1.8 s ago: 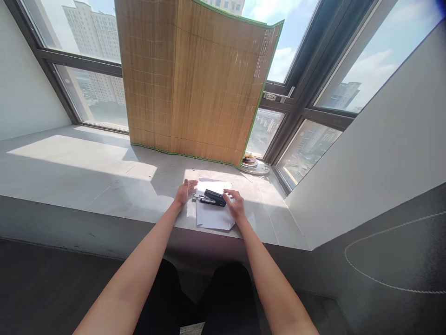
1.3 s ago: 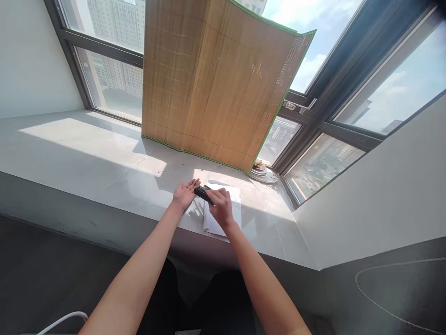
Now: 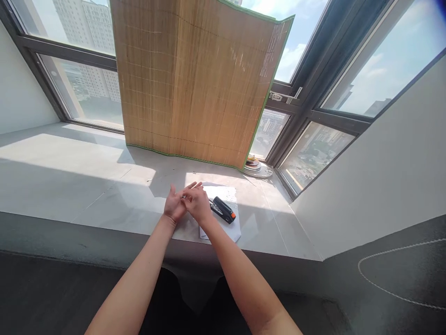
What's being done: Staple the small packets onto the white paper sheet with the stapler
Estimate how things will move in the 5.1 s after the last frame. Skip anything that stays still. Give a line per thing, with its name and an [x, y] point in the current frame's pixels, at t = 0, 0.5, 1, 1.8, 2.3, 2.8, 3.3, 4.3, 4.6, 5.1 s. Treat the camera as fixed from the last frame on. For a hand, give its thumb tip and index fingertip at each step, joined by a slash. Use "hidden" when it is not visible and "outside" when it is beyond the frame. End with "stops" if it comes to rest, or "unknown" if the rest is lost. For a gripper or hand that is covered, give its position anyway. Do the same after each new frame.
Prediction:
black stapler with orange button: [223, 210] [223, 210] [223, 210] [223, 210] [223, 210] [220, 206] [220, 208] [224, 212] [219, 217] [243, 199]
left hand: [176, 182]/[195, 181] [166, 186]/[166, 196] [170, 188]/[166, 199] [192, 179]/[194, 182] [196, 198]/[199, 194] [198, 199]/[202, 198] [204, 204]/[207, 205] [211, 213]/[209, 206] [210, 218]/[207, 209] [207, 206]/[208, 203]
right hand: [183, 198]/[180, 197] [241, 182]/[240, 183] [245, 192]/[243, 195] [242, 196]/[241, 200] [241, 196]/[239, 200] [218, 213]/[221, 200] [222, 213]/[219, 204] [227, 214]/[225, 206] [224, 220]/[219, 211] [245, 200]/[246, 195]

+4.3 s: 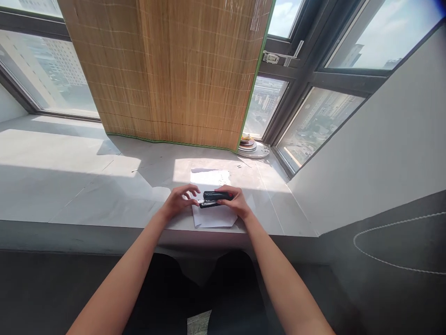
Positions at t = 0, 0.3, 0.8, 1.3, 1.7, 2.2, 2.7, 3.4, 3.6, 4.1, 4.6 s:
black stapler with orange button: [215, 198] [211, 204] [237, 183] [243, 190] [241, 190] [239, 187] [238, 188] [236, 189] [237, 188] [246, 184] [221, 182]
left hand: [201, 201]/[199, 194] [201, 206]/[197, 197] [198, 194]/[199, 190] [200, 197]/[202, 191] [226, 196]/[225, 185] [231, 200]/[232, 186] [231, 200]/[233, 184] [231, 200]/[232, 185] [231, 200]/[232, 185] [223, 183]/[225, 176] [169, 179]/[169, 174]
right hand: [217, 201]/[215, 192] [214, 208]/[209, 198] [238, 184]/[239, 178] [243, 191]/[241, 184] [241, 191]/[236, 182] [240, 190]/[233, 180] [240, 190]/[231, 181] [241, 194]/[226, 185] [242, 192]/[230, 183] [252, 189]/[248, 174] [226, 189]/[221, 173]

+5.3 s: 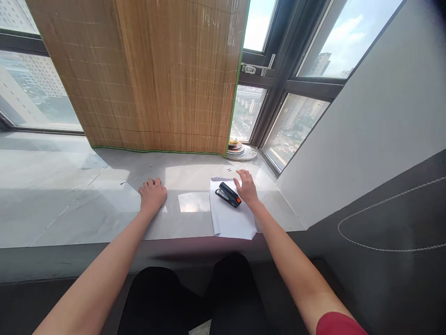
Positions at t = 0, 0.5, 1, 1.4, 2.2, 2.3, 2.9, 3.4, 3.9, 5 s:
black stapler with orange button: [229, 195] [203, 194] [157, 203] [201, 199] [198, 193] [200, 196] [201, 205] [200, 204] [180, 206] [194, 209]
white paper sheets: [231, 207] [206, 208] [160, 221] [205, 214] [201, 212] stops
left hand: [161, 188]/[159, 184] [156, 189]/[158, 184] [128, 197]/[127, 191] [128, 198]/[130, 193] [184, 211]/[186, 202] [183, 211]/[186, 203] [181, 213]/[186, 204] [181, 214]/[182, 201] [157, 195]/[169, 191] [174, 199]/[179, 197]
right hand: [234, 179]/[234, 171] [197, 179]/[200, 171] [150, 186]/[155, 173] [195, 184]/[201, 172] [198, 202]/[201, 195] [203, 203]/[203, 198] [216, 203]/[215, 210] [207, 204]/[209, 199] [190, 213]/[178, 211] [184, 212]/[182, 204]

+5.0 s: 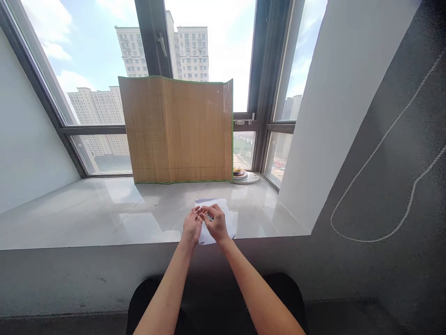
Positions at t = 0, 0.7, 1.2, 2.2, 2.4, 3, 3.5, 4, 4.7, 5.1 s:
left hand: [195, 207]/[198, 206] [191, 210]/[194, 209] [185, 200]/[188, 197] [202, 212]/[202, 208] [202, 212]/[202, 209] [205, 215]/[204, 213] stops
right hand: [203, 213]/[201, 208] [244, 205]/[241, 205] [240, 199]/[234, 198] [215, 215]/[214, 208] [215, 223]/[211, 211] [218, 219]/[213, 211] stops

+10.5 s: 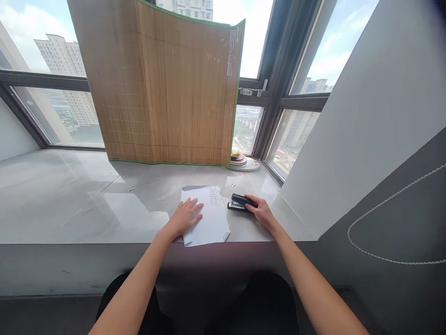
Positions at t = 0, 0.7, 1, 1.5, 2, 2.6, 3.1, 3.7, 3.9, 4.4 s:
black stapler with orange button: [242, 203] [226, 201] [225, 202] [225, 203] [234, 198] [232, 194] [228, 204] [240, 211] [221, 208] [171, 212]
white paper sheets: [205, 215] [210, 220] [211, 220] [211, 220] [211, 220] [210, 217] [231, 218] [238, 221] [219, 218] [168, 223]
left hand: [201, 216]/[204, 207] [216, 224]/[225, 213] [217, 224]/[226, 213] [216, 224]/[225, 212] [216, 223]/[220, 207] [197, 198]/[199, 196] [154, 201]/[151, 195] [153, 201]/[150, 197] [147, 197]/[149, 197] [135, 196]/[143, 195]
right hand: [245, 205]/[242, 198] [230, 205]/[222, 195] [231, 205]/[221, 197] [231, 206]/[220, 198] [236, 200]/[232, 189] [230, 197]/[231, 195] [229, 210]/[229, 207] [228, 192]/[230, 184] [209, 191]/[213, 184] [165, 192]/[172, 179]

